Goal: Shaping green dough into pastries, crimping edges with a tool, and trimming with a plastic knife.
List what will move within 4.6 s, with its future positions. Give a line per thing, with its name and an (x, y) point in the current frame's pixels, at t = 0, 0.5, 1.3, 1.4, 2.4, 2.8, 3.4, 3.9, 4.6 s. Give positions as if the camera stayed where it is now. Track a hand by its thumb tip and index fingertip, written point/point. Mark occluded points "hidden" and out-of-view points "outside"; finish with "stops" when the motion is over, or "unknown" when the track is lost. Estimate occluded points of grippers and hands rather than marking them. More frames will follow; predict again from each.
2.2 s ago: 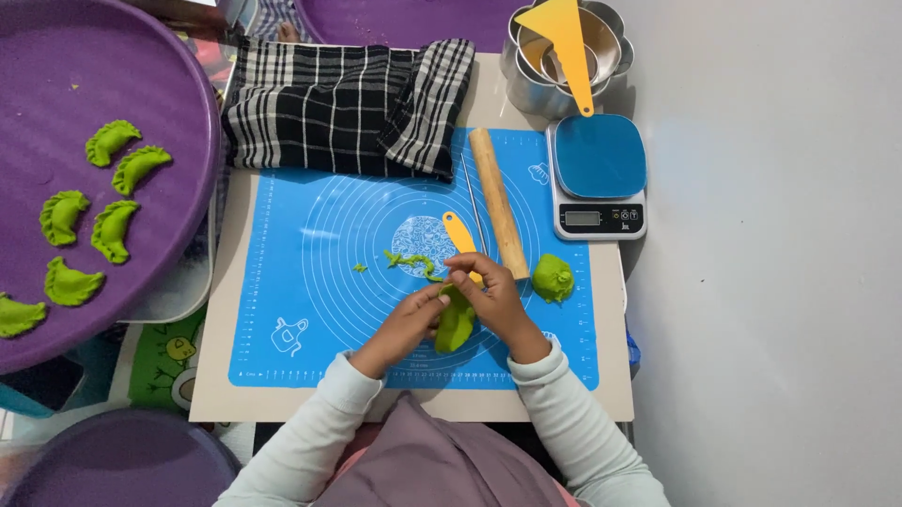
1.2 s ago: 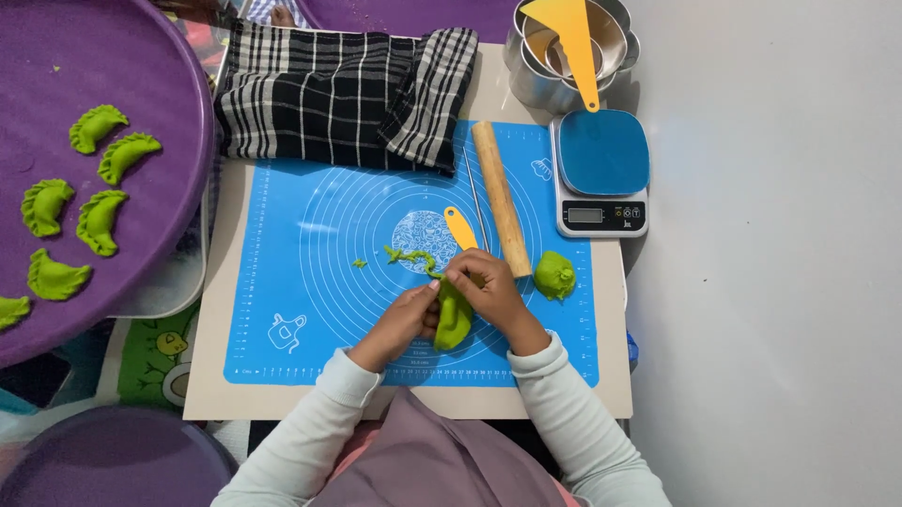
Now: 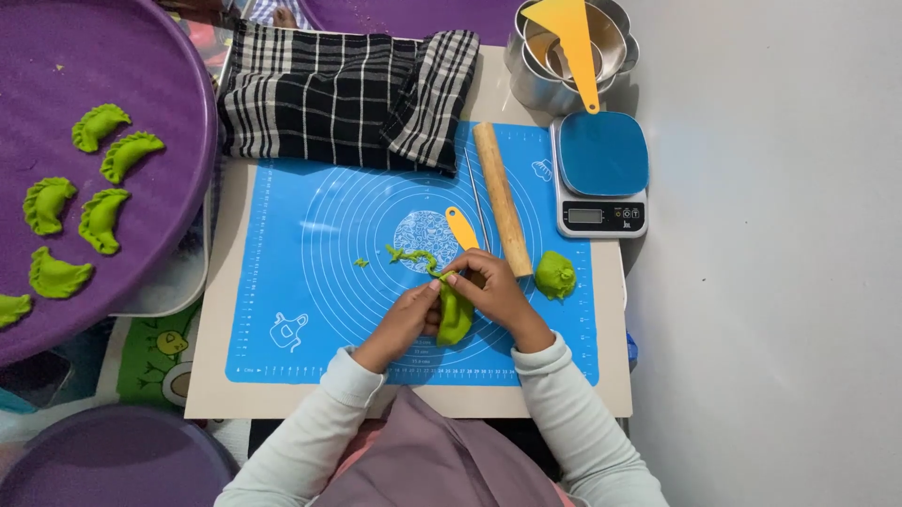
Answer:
green dough pastry: (454, 313) (454, 310) (454, 310) (453, 309) (454, 307) (452, 302) (450, 292) stops
left hand: (441, 280)/(453, 299) (438, 278)/(449, 298) (433, 281)/(449, 297) (431, 279)/(446, 296) (429, 283)/(450, 285) (430, 286)/(446, 276) (445, 289)/(443, 265) stops
right hand: (447, 275)/(442, 271) (451, 264)/(443, 270) (447, 274)/(444, 269) (447, 271)/(444, 271) (452, 272)/(445, 261) (447, 266)/(441, 262) (460, 249)/(446, 256) (447, 259)/(441, 256) (455, 252)/(449, 260)

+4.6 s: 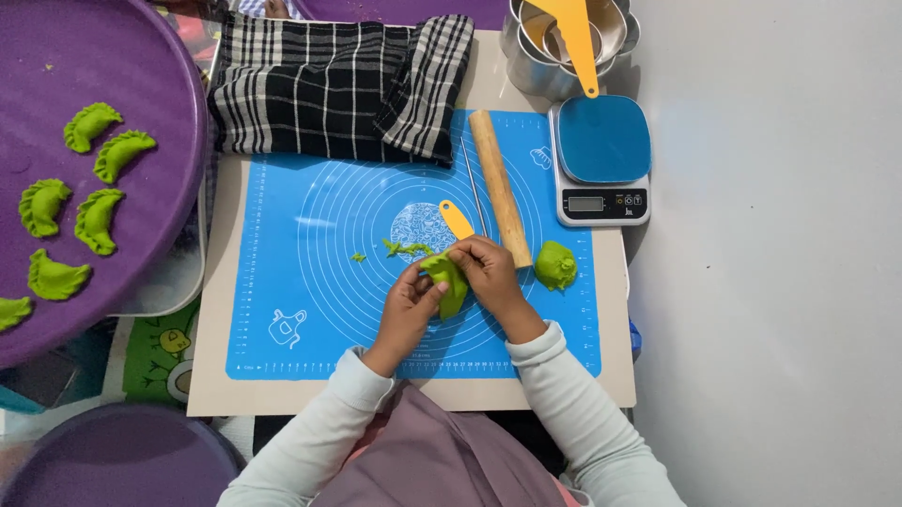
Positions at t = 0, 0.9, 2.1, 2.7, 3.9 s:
left hand: (448, 285)/(439, 255) (446, 289)/(435, 253) (427, 273)/(434, 254) (437, 280)/(433, 249) (431, 275)/(429, 249)

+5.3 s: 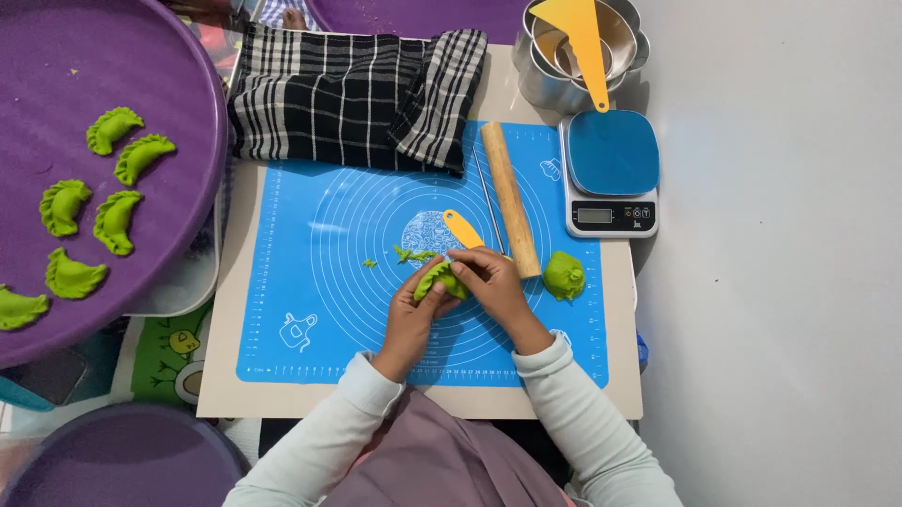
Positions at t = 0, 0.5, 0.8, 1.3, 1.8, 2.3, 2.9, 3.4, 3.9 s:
left hand: (441, 284)/(440, 255) (442, 284)/(441, 256) (440, 282)/(439, 253) (446, 288)/(419, 247) (448, 287)/(443, 263) (449, 286)/(444, 262) (449, 285)/(440, 253) (453, 289)/(441, 259) (447, 284)/(436, 249)
right hand: (450, 265)/(447, 254) (457, 257)/(451, 261) (459, 258)/(450, 259) (457, 257)/(449, 261) (465, 252)/(451, 250) (468, 246)/(454, 256) (456, 259)/(451, 262) (460, 253)/(455, 259) (456, 260)/(447, 252)

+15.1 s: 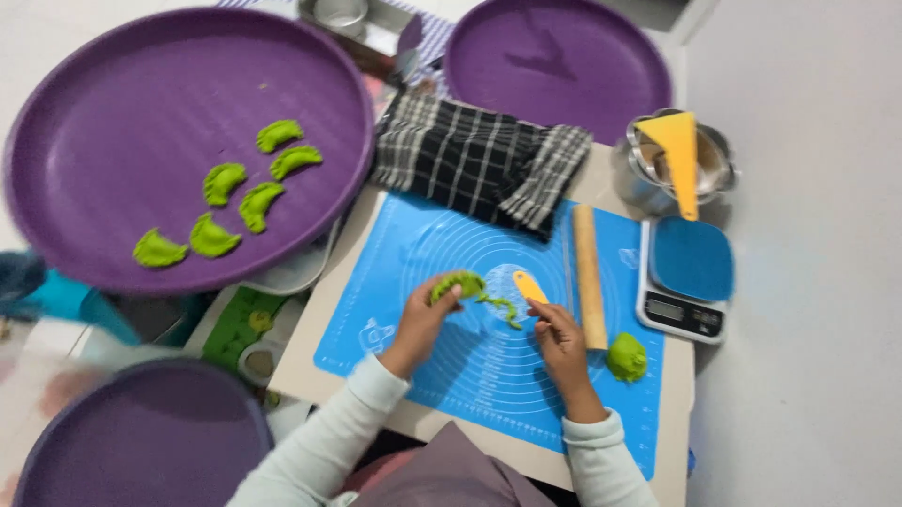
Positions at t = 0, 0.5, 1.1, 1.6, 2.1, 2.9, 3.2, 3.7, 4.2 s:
green dough pastry: (457, 286) (274, 150) (179, 180) (170, 196) (158, 194) stops
black and white plaid cloth: (478, 165) (478, 165) (478, 165) (478, 165) (478, 165) (478, 165) (478, 165) (465, 144) (459, 154)
left hand: (462, 285)/(458, 273) (289, 159)/(282, 149) (195, 186)/(184, 175) (177, 198)/(162, 193) (144, 178)/(122, 162) (492, 256)/(492, 233) (490, 254)/(492, 231) (464, 234)/(474, 221) (431, 216)/(454, 208)
right hand: (537, 319)/(530, 296) (529, 320)/(524, 305) (527, 318)/(524, 308) (528, 318)/(526, 307) (525, 318)/(523, 308) (526, 291)/(529, 279) (504, 213)/(534, 171) (517, 159)/(514, 162) (508, 323)/(510, 299)

